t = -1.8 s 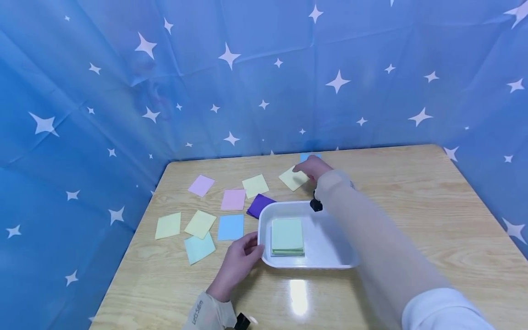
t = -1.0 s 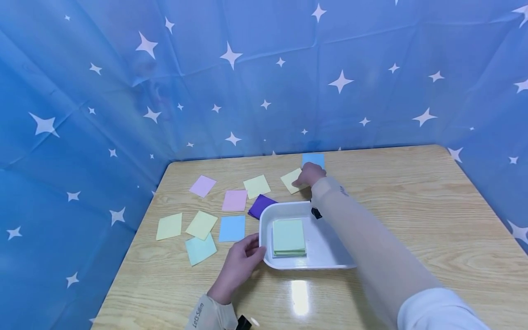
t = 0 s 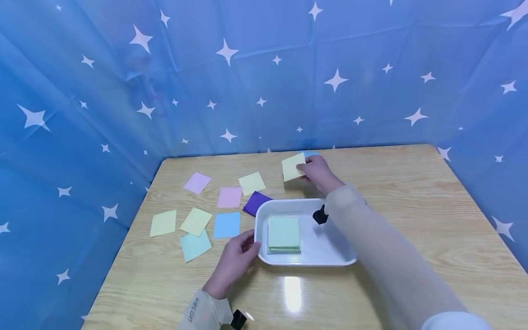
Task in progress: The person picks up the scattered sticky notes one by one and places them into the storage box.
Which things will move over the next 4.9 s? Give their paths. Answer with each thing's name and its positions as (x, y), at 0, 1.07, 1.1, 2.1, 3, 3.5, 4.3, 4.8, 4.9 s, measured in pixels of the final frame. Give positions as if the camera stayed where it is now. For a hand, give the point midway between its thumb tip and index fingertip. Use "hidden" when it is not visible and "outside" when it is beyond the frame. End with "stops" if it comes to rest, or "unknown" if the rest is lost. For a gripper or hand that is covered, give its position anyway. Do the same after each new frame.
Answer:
yellow sticky note pad: (295, 167) (291, 207) (291, 208) (284, 230) stops
right hand: (308, 168) (303, 207) (303, 209) (298, 223) (300, 216) (306, 186) (313, 162) (313, 153) (314, 150)

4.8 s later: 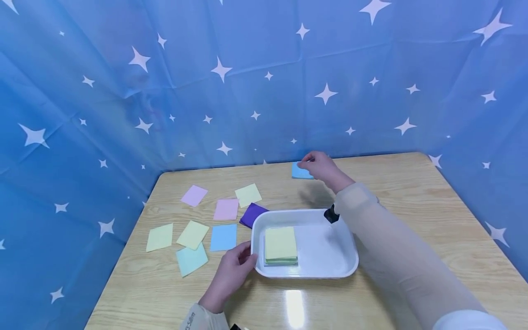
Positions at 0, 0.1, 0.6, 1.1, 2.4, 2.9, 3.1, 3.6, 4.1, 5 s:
blue sticky note pad: (303, 171) (303, 171) (303, 171) (303, 171) (302, 169) (303, 169) (304, 167) (308, 167) (305, 162) (292, 200)
right hand: (307, 163) (308, 161) (324, 154) (327, 160) (313, 173) (317, 175) (319, 172) (322, 161) (321, 156) (305, 190)

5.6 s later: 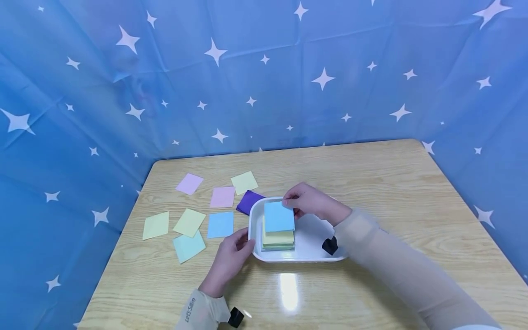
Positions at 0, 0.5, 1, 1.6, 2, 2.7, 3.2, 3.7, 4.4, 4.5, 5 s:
yellow sticky note pad: (277, 233) (277, 233) (277, 233) (277, 233) (277, 233) (277, 233) (277, 233) (277, 233) (292, 226) (296, 225) (300, 223)
blue sticky note pad: (280, 216) (276, 225) (276, 227) (277, 227) (277, 227) (277, 227) (277, 227) (277, 227) (290, 223) (293, 222) (297, 219)
white plastic storage box: (300, 229) (300, 229) (300, 229) (300, 229) (300, 229) (300, 229) (300, 229) (300, 230) (315, 227) (318, 225) (324, 223)
left hand: (261, 234) (261, 233) (261, 234) (261, 234) (261, 234) (260, 234) (260, 234) (261, 234) (277, 229) (280, 228) (284, 225)
right hand: (289, 206) (286, 215) (287, 218) (292, 209) (315, 201) (354, 214) (351, 234) (351, 236) (367, 230) (370, 228) (375, 226)

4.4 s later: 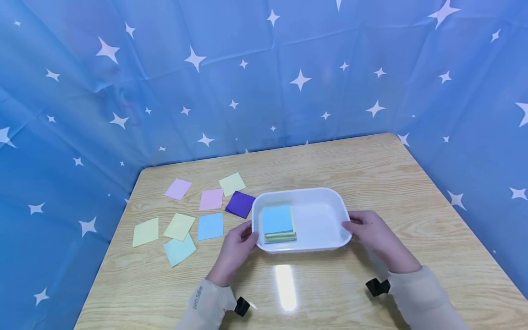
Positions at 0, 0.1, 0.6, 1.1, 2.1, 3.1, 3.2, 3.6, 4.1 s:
dark purple sticky note pad: (240, 204) (240, 204) (240, 204) (240, 204) (242, 205) (240, 207) (239, 207) (238, 208) (243, 190)
left hand: (264, 226) (267, 225) (271, 222) (247, 206) (249, 193) (245, 200) (244, 200) (242, 200) (244, 181)

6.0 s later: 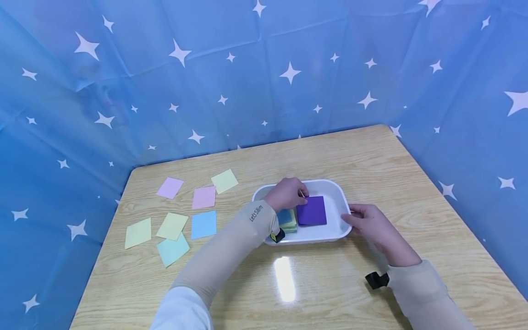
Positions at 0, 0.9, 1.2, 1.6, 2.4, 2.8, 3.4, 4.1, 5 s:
dark purple sticky note pad: (311, 211) (299, 220) stops
pink sticky note pad: (204, 197) (204, 197) (204, 197) (204, 197) (204, 197) (204, 197) (205, 197) (204, 197) (219, 183)
left hand: (315, 201) (303, 187) (273, 170) (225, 178) (209, 190) (209, 191) (210, 192) (208, 192) (220, 174)

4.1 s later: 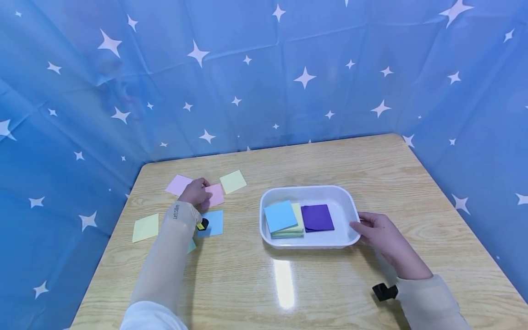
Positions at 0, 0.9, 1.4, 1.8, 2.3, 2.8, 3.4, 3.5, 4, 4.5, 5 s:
pink sticky note pad: (213, 196) (229, 183) (261, 185) (289, 192) (314, 205) (317, 214) stops
left hand: (216, 191) (229, 174) (261, 175) (290, 181) (315, 193) (318, 202) (315, 209) (315, 209) (310, 191) (290, 181) (260, 185)

